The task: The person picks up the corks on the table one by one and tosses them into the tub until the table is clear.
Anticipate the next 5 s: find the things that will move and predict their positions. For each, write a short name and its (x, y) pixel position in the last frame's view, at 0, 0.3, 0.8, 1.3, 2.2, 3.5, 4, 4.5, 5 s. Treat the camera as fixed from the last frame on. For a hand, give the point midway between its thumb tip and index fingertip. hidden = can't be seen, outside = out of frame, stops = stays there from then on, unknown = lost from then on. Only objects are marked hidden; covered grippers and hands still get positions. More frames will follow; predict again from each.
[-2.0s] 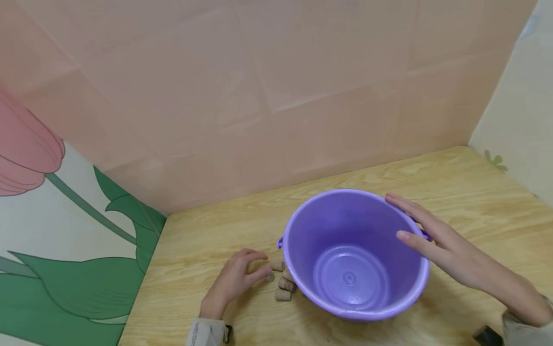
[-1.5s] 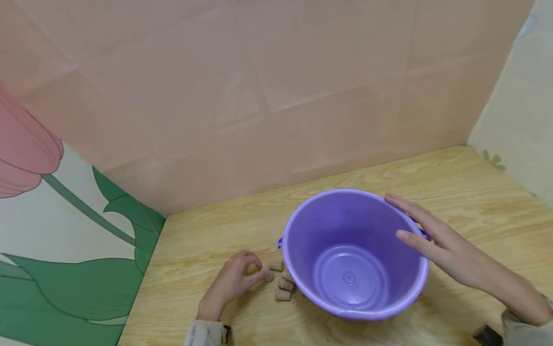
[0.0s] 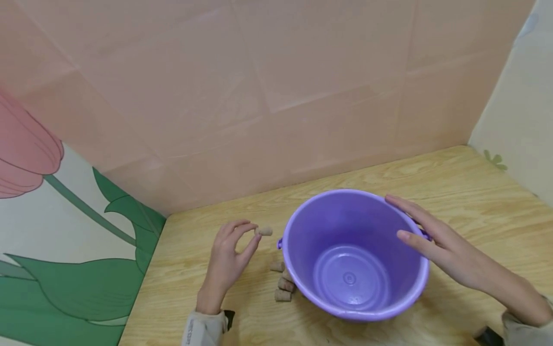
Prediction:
small tan cork: (264, 232) (265, 227) (274, 224) (290, 230) (304, 244) (319, 282) stops
left hand: (269, 233) (268, 229) (278, 226) (293, 232) (310, 242) (314, 245) (299, 238) (281, 237) (283, 242)

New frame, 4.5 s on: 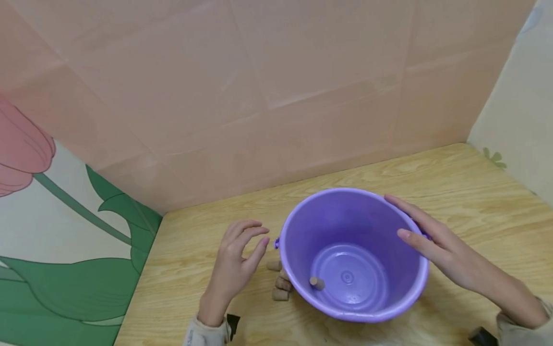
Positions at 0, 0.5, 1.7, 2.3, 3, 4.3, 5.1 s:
tapered tan cork: (274, 265) (274, 265) (274, 265) (272, 265) (259, 234) (299, 240) (315, 244)
left hand: (278, 237) (280, 242) (278, 267) (276, 264) (262, 241) (300, 246) (317, 250)

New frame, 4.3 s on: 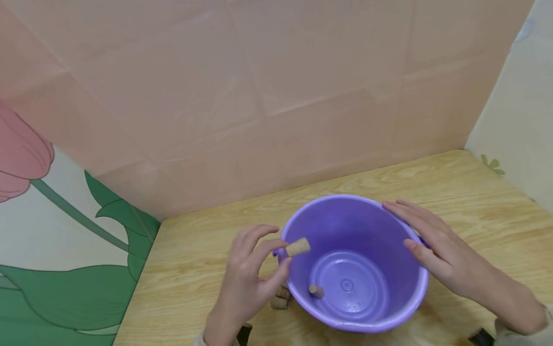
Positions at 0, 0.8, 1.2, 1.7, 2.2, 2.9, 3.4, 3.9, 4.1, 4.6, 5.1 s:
tapered tan cork: (297, 248) (314, 252) (310, 273) (378, 295) stops
left hand: (299, 253) (316, 256) (318, 256) (313, 255) (286, 247) (279, 255) (287, 266) (292, 273) (294, 275) (294, 279) (292, 280)

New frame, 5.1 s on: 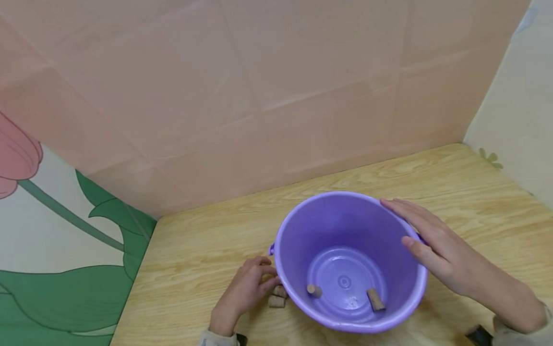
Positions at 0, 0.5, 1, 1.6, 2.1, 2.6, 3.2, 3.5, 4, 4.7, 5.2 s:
pale tapered cork: (278, 276) (272, 264) (267, 255) (262, 239) (263, 235) (282, 238) (306, 246) (301, 252) (318, 260) stops
left hand: (290, 278) (286, 275) (276, 257) (265, 244) (268, 240) (287, 241) (307, 247) (309, 248) (307, 245) (289, 239) (281, 246)

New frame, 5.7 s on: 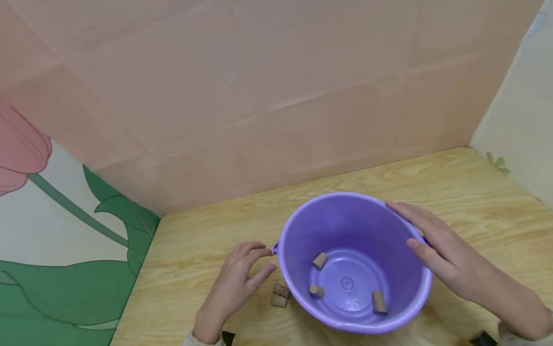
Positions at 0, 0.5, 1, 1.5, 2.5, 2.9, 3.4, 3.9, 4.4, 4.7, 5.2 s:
mottled brown cork: (281, 290) (281, 290) (281, 290) (282, 290) (270, 257) (257, 236) (256, 232) (279, 239) (301, 246) (313, 256) (311, 258)
left hand: (284, 261) (285, 278) (287, 287) (289, 287) (275, 257) (262, 242) (261, 238) (282, 243) (303, 250) (313, 257) (316, 259)

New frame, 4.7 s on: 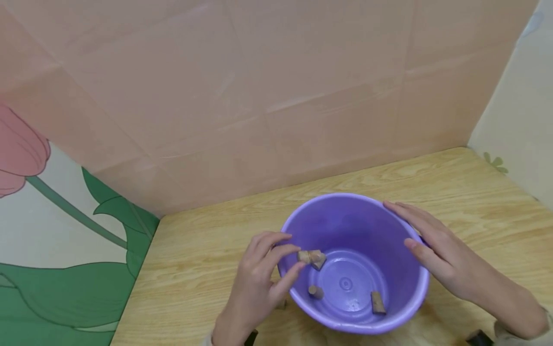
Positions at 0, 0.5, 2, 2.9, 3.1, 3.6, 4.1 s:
mottled brown cork: (310, 257) (308, 259) (343, 271) stops
left hand: (311, 257) (314, 259) (281, 253) (275, 273) (277, 279) (279, 293) (281, 300)

